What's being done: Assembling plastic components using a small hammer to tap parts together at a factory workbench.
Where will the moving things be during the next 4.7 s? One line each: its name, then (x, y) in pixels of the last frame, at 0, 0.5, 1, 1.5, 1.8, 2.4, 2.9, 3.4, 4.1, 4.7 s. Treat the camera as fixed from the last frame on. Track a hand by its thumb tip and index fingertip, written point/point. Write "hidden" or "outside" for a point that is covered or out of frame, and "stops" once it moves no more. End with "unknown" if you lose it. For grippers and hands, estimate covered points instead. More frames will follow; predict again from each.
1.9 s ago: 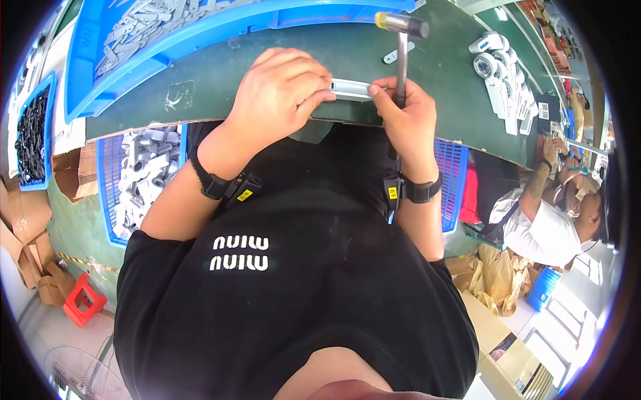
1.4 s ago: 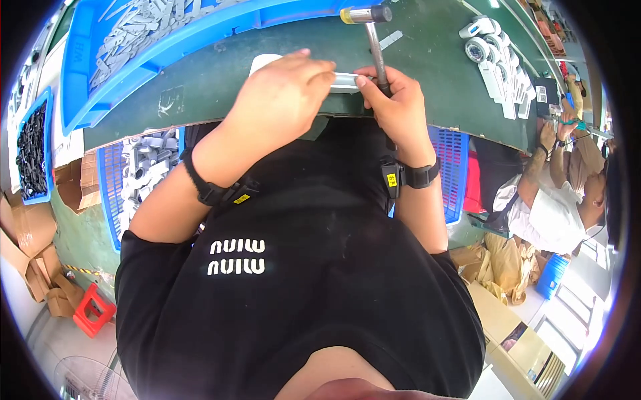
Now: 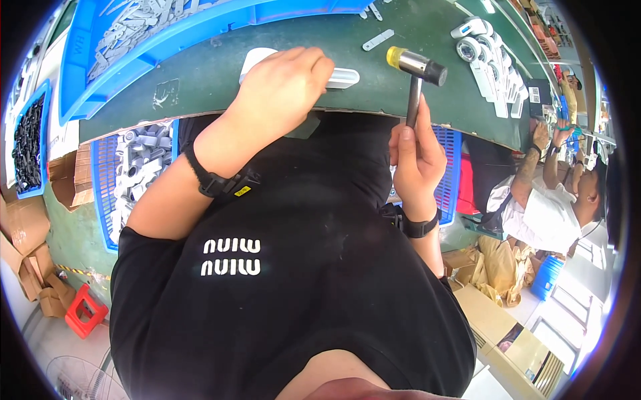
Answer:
small mallet with yellow and black head: (415, 92) (367, 98) (363, 56) (341, 56) (324, 64) (380, 58) (384, 57) (388, 59) (381, 43) (369, 73)
white handheld fan body: (301, 73) (292, 58) (300, 57) (299, 60) (300, 62) (285, 59) (270, 75) (285, 72) (285, 72) (293, 79)
gray plastic cover strip: (338, 75) (274, 78) (285, 56) (280, 60) (269, 64) (260, 57) hidden hidden hidden hidden
gray plastic cover strip: hidden hidden hidden hidden hidden hidden hidden hidden (333, 62) (323, 86)
left hand: (312, 82)/(321, 72) (278, 85)/(284, 67) (271, 70)/(275, 56) (274, 71)/(273, 57) (273, 72)/(264, 48) (261, 69)/(251, 46) (318, 79)/(319, 66) outside (336, 73)/(337, 56) (300, 87)/(305, 70)
right hand: (397, 129)/(403, 95) (372, 127)/(374, 93) (354, 98)/(354, 60) (359, 103)/(357, 64) (348, 103)/(340, 66) (375, 92)/(382, 57) (381, 84)/(383, 53) (371, 87)/(366, 65) (353, 76)/(343, 62) (344, 93)/(342, 87)

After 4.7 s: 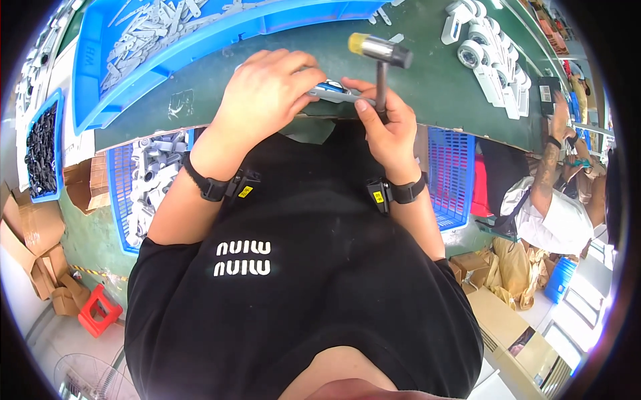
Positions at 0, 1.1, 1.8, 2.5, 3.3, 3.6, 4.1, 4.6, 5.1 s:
small mallet with yellow and black head: (381, 80) (373, 103) (420, 90) (376, 52) (357, 56) (355, 57) (374, 64) (427, 110) (398, 84)
white handheld fan body: (306, 87) (310, 85) (306, 84) (297, 87) (306, 86) (299, 85) (299, 85) (301, 85) (316, 77)
gray plastic cover strip: (335, 95) (339, 102) (359, 84) (322, 81) (322, 82) (328, 82) (331, 84) (333, 86) (333, 104)
left hand: (313, 96)/(317, 79) (306, 94)/(323, 85) (308, 93)/(312, 80) (307, 90)/(303, 59) (307, 90)/(297, 84) (318, 94)/(316, 83) (320, 90)/(311, 87) (320, 89)/(310, 88) (304, 90)/(333, 82)
right hand: (356, 101)/(354, 95) (350, 110)/(354, 101) (381, 99)/(375, 95) (355, 82)/(344, 75) (347, 82)/(345, 79) (345, 82)/(345, 79) (382, 106)/(377, 70) (405, 141)/(408, 106) (403, 123)/(404, 88)

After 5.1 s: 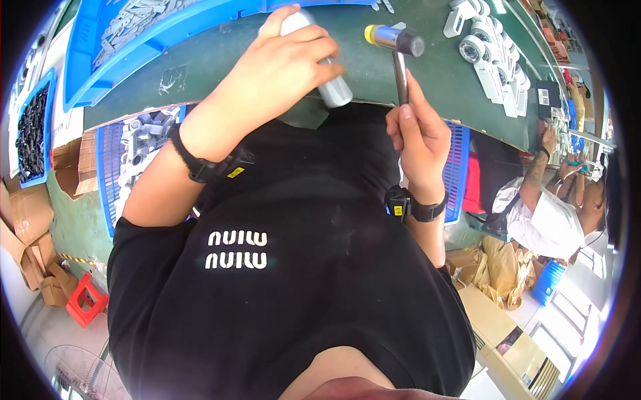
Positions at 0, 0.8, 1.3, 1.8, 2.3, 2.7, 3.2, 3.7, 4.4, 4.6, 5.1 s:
small mallet with yellow and black head: (400, 68) (369, 69) (446, 67) (366, 69) (422, 71) (353, 69) (331, 71) (377, 69) (351, 74) (385, 73) (332, 71)
white handheld fan body: (316, 57) (325, 55) stops
gray plastic cover strip: (332, 84) (316, 55) (319, 54) (317, 54) (307, 60) (299, 61) (300, 63) (313, 62) (301, 63) (308, 62) (298, 64)
left hand: (302, 69)/(333, 62) (304, 68)/(309, 57) (308, 68)/(310, 60) (308, 68)/(309, 59) (312, 70)/(310, 44) (312, 73)/(303, 36) (305, 69)/(294, 20) (314, 77)/(309, 51) (314, 74)/(300, 41) (316, 76)/(302, 39) (309, 76)/(297, 32)
right hand: (403, 108)/(406, 73) (392, 107)/(395, 71) (408, 100)/(417, 65) (385, 108)/(385, 73) (399, 106)/(402, 70) (371, 107)/(362, 68) (349, 109)/(334, 68) (389, 108)/(394, 73) (376, 107)/(373, 74) (377, 109)/(375, 72) (367, 106)/(356, 72)

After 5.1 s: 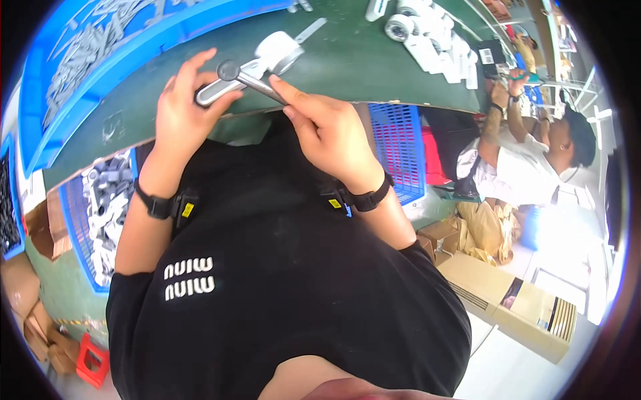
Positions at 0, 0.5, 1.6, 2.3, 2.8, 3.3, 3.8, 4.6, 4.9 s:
small mallet with yellow and black head: (256, 85) (432, 39) (320, 25) (357, 37) (304, 26) (293, 28) (285, 27) (265, 42) (266, 42)
white handheld fan body: (250, 71) (419, 42) hidden hidden hidden hidden hidden hidden hidden
white handheld fan body: hidden (156, 150) (216, 88) (216, 88) (219, 89) (216, 92) (222, 90) stops
left hand: (238, 95)/(218, 54) (126, 164)/(123, 148) (34, 174)/(51, 161) (107, 17)/(109, 14) (216, 90)/(217, 79) (229, 92)/(218, 65) (229, 88)/(218, 82) (238, 87)/(236, 78) (246, 88)/(239, 81)
right hand: (298, 111)/(280, 80) (423, 57)/(435, 43) (305, 68)/(290, 45) (322, 69)/(314, 49) (272, 64)/(263, 55) (267, 66)/(264, 60) (268, 68)/(264, 68) (263, 69)/(269, 70) (264, 68)/(271, 71)

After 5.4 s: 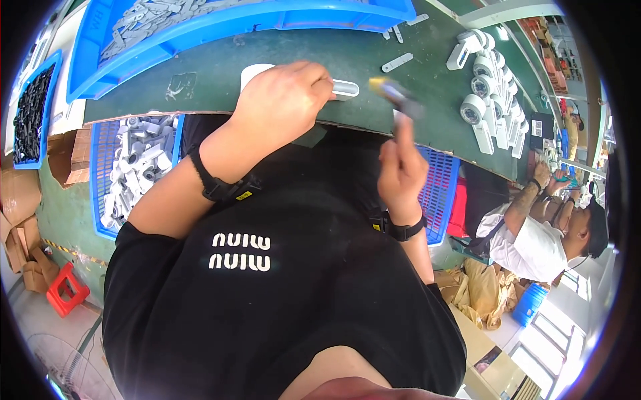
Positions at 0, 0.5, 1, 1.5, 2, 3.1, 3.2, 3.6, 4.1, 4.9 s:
small mallet with yellow and black head: (399, 112) (391, 115) (388, 114) (350, 79) (396, 76) (367, 84) (382, 73) (399, 61) (396, 71) (397, 54)
white handheld fan body: (299, 85) (300, 83) (321, 67) (313, 67) (314, 67) (308, 71) (304, 70) (255, 72) (272, 73) (272, 73)
gray plastic cover strip: (339, 87) (339, 86) (310, 74) (303, 68) (297, 72) (291, 78) (285, 77) hidden hidden hidden
left hand: (327, 95)/(318, 91) (320, 94)/(320, 86) (287, 101)/(304, 94) (287, 86)/(291, 74) (291, 86)/(290, 72) (285, 90)/(278, 66) (280, 88)/(274, 70) (299, 81)/(315, 56) outside (295, 65)/(306, 58)
right hand: (390, 141)/(399, 110) (384, 146)/(389, 115) (384, 144)/(394, 112) (367, 112)/(372, 82) (374, 121)/(382, 84) (355, 119)/(359, 81) (375, 105)/(381, 71) (396, 91)/(396, 62) (381, 99)/(380, 72) (372, 81)/(355, 71)

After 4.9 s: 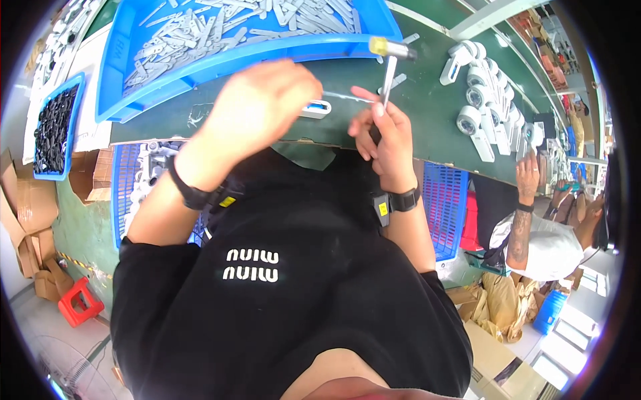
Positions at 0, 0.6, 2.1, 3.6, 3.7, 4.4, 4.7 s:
small mallet with yellow and black head: (389, 78) (338, 104) (382, 79) (328, 78) (327, 77) (339, 102) (358, 124)
gray plastic cover strip: (343, 96) (329, 144) (316, 118) (304, 106) (304, 106) (313, 106) (312, 106)
left hand: (299, 96)/(307, 90) (309, 119)/(309, 107) (300, 115)/(304, 105) (290, 113)/(285, 104) (291, 113)/(287, 104) (301, 113)/(296, 106) (302, 113)/(297, 108)
right hand: (368, 105)/(353, 97) (337, 133)/(330, 109) (353, 105)/(350, 99) (320, 104)/(327, 105) (319, 104)/(326, 105) (348, 139)/(345, 106) (373, 157)/(374, 125)

